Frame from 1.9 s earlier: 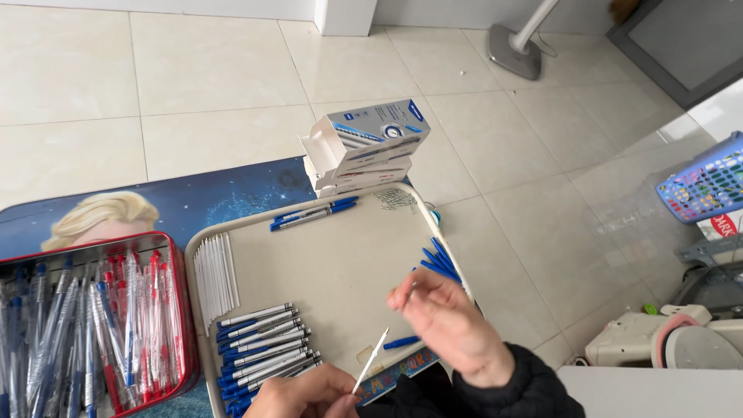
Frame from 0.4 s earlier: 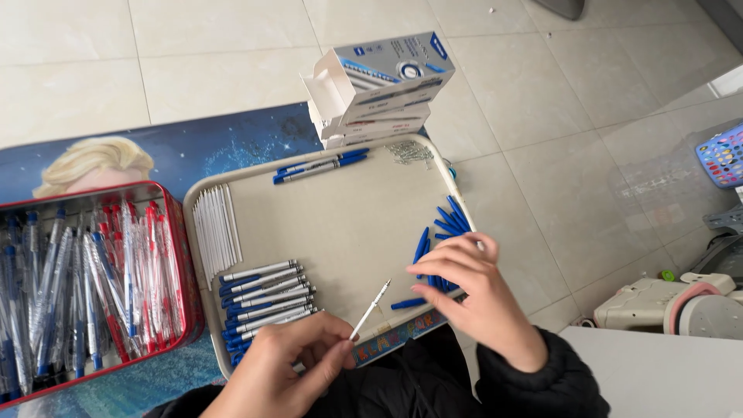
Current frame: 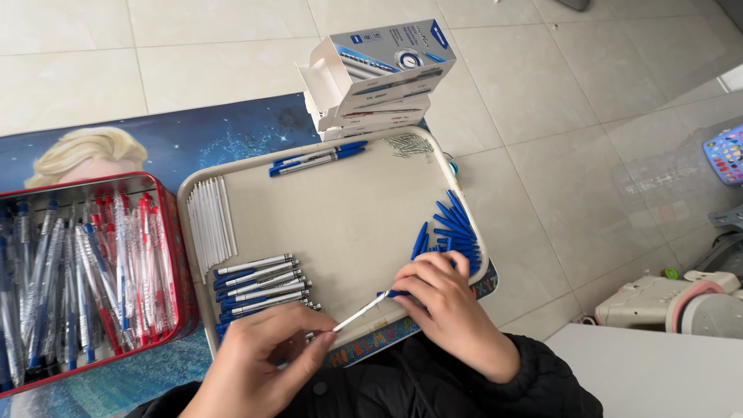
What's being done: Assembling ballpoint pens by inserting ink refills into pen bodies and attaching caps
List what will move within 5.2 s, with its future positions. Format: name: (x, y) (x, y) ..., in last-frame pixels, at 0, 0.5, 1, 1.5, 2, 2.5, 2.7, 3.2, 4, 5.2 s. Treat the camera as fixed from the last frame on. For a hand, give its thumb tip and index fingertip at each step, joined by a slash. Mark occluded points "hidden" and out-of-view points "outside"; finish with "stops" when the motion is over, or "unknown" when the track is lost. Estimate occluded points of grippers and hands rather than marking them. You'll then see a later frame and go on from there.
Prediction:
white ink refill: (358, 315) (341, 321) (338, 324) (343, 329) (471, 311) (382, 305) (378, 294) (369, 296) hidden hidden
blue pen grip tip: (399, 294) (394, 304) (391, 304) (374, 319) (450, 311) (414, 304) (412, 294) (407, 297) (378, 311) (377, 300)
silver pen barrel with blue clip: hidden hidden hidden hidden hidden hidden (281, 272) (305, 304) (325, 312) (333, 304)
left hand: (332, 338)/(336, 338) (307, 342)/(310, 330) (301, 345)/(303, 335) (298, 346)/(301, 339) (245, 275)/(248, 275) (251, 267)/(259, 276) (265, 268)/(270, 272) (269, 322)/(285, 295) (320, 317)/(317, 312) (329, 313)/(327, 300)
right hand: (393, 297)/(395, 293) (395, 307)/(392, 303) (395, 305)/(391, 300) (381, 318)/(382, 316) (451, 323)/(448, 310) (415, 311)/(407, 301) (412, 301)/(404, 289) (405, 306)/(400, 288) (385, 318)/(387, 307) (376, 305)/(362, 294)

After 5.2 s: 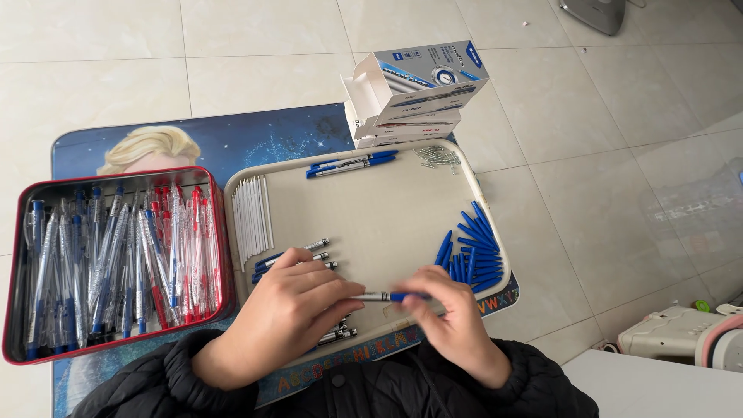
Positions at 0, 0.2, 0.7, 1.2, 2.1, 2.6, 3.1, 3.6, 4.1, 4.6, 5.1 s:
blue pen grip tip: (405, 297) (404, 298) (413, 291) (408, 300) (386, 321) (399, 259) (408, 216) (414, 185) (385, 177) stops
silver pen barrel with blue clip: (366, 296) (367, 297) (361, 292) (365, 298) (338, 317) (326, 328) (321, 323) (362, 189) (343, 179) stops
left hand: (362, 303)/(360, 292) (364, 303)/(360, 292) (360, 300)/(356, 291) (363, 304)/(359, 294) (327, 340)/(373, 325) (297, 312)/(381, 304) (286, 319)/(380, 303) (211, 228)/(256, 233) (258, 237)/(255, 251) (262, 238)/(266, 245) (254, 242)/(258, 249)
right hand: (405, 301)/(390, 292) (407, 295)/(398, 300) (397, 305)/(393, 289) (393, 304)/(390, 296) (387, 327)/(378, 322) (363, 337)/(360, 335) (363, 336)/(358, 330) (403, 191)/(402, 188) (376, 182)/(382, 180) (442, 170)/(442, 169) (430, 175)/(427, 173)

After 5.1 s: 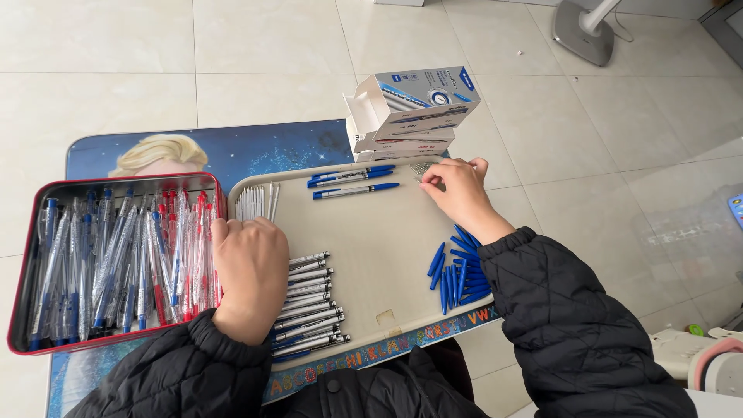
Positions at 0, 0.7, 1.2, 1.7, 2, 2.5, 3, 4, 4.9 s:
white ink refill: (272, 202) (337, 201) (404, 258) (412, 270) (408, 273) (405, 297) (395, 276) (379, 267) (421, 242)
blue pen grip tip: hidden hidden hidden hidden hidden hidden (432, 268) (419, 260) (425, 265)
left hand: (256, 245)/(260, 252) (301, 234)/(301, 238) (370, 289)/(375, 287) (374, 297)/(378, 295) (370, 298)/(376, 296) (377, 309)/(380, 313) (367, 287)/(368, 295) (351, 274)/(353, 276) (299, 251)/(291, 263)
right hand: (426, 187)/(424, 186) (429, 207)/(426, 200) (465, 245)/(453, 239) (460, 249)/(447, 248) (448, 255)/(442, 250) (409, 307)/(406, 288) (440, 256)/(432, 252) (424, 265)/(422, 264) (428, 278)/(427, 263)

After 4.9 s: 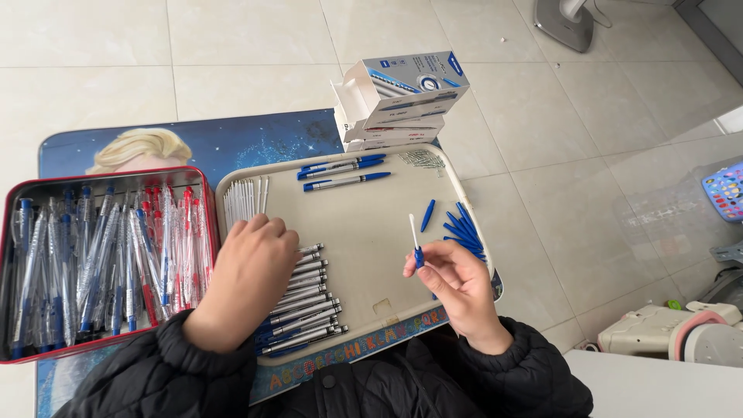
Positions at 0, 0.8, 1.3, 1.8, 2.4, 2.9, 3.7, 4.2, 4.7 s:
white ink refill: (414, 235) (377, 243) hidden hidden hidden hidden hidden hidden hidden
blue pen grip tip: (419, 258) (413, 251) (398, 262) (397, 272) (405, 267) (406, 271) (393, 274) hidden hidden
silver pen barrel with blue clip: (300, 252) (333, 232) (356, 253) (364, 266) (366, 264) (368, 266) (370, 270) (325, 276) (311, 283)
left hand: (291, 248)/(283, 261) (303, 235)/(322, 230) (339, 258)/(346, 249) (355, 266)/(356, 265) (356, 268)/(357, 260) (356, 268)/(359, 262) (351, 269)/(358, 271) (275, 256)/(365, 292) (282, 261)/(358, 284)
right hand: (422, 270)/(420, 256) (419, 256)/(409, 249) (401, 268)/(395, 256) (407, 267)/(388, 267) (395, 283)/(396, 253) (393, 278)/(394, 261) (393, 273)/(384, 283) (356, 314)/(358, 320) (354, 315)/(349, 317)

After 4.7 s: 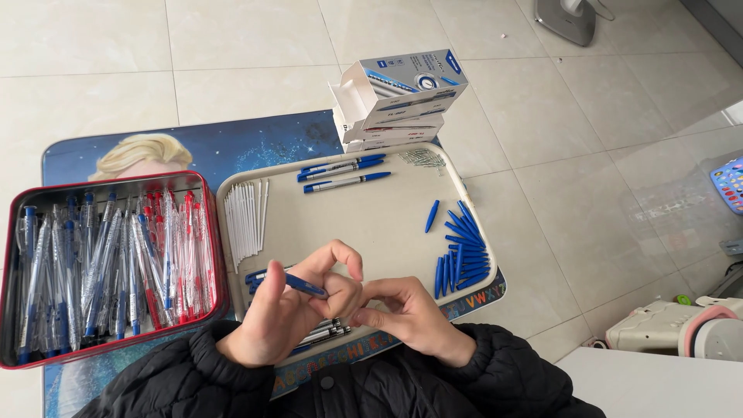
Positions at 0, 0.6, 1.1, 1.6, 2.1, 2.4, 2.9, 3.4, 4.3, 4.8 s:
blue pen grip tip: hidden (353, 301) (400, 194) (379, 186) stops
silver pen barrel with blue clip: (306, 287) (289, 269) (351, 197) (337, 191) stops
white ink refill: hidden hidden hidden hidden hidden hidden (263, 204) (263, 206) (290, 197) (374, 244)
left hand: (276, 266)/(355, 286) (257, 242)/(336, 268) (205, 249)/(245, 182) (237, 239)/(279, 188) (258, 254)/(271, 259) (256, 243)/(256, 245) (251, 244)/(256, 251) (245, 244)/(253, 252) (259, 241)/(267, 246) (331, 262)/(329, 266)
right hand: (352, 317)/(348, 319) (385, 275)/(352, 288) (394, 198)/(391, 196) (369, 192)/(374, 187) (436, 167)/(435, 169) (440, 180)/(437, 175) (441, 179)/(440, 177) (440, 178)/(438, 179) (449, 176)/(445, 175) (435, 210)/(423, 209)

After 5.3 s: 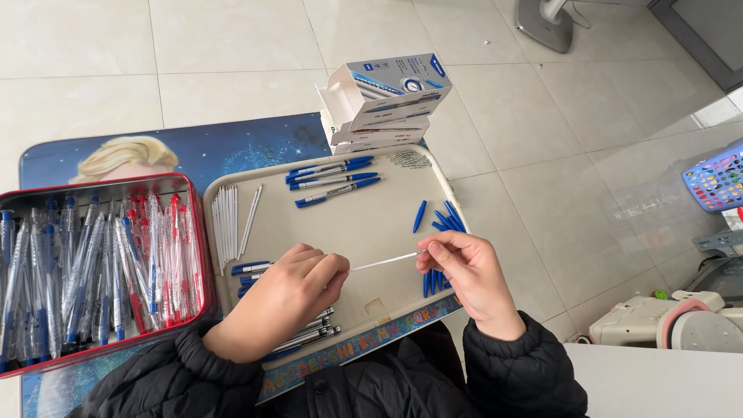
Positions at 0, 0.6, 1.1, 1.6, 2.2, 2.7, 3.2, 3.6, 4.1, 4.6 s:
white ink refill: (384, 261) (380, 267) (378, 255) (362, 237) (361, 241) (352, 264) (344, 256) (339, 267) (336, 265) hidden
blue pen grip tip: (419, 216) (419, 216) (419, 216) (403, 221) (405, 238) (373, 264) (367, 268) (374, 268) (376, 263) (368, 282)
silver pen barrel with blue clip: hidden hidden hidden hidden hidden hidden (289, 266) (311, 258) (302, 274) (340, 286)
left hand: (342, 270)/(334, 278) (352, 282)/(340, 280) (345, 270)/(333, 272) (325, 247)/(319, 253) (305, 247)/(317, 257) (335, 260)/(334, 270) (264, 269)/(268, 279) (292, 260)/(298, 264) (276, 284)/(292, 275) (328, 289)/(333, 282)
right hand: (429, 248)/(419, 246) (411, 263)/(404, 256) (427, 212)/(438, 217) (402, 232)/(405, 218) (401, 244)/(397, 236) (375, 267)/(366, 259) (369, 276)/(361, 265) (370, 275)/(360, 265) (373, 271)/(361, 262) (363, 289)/(352, 272)

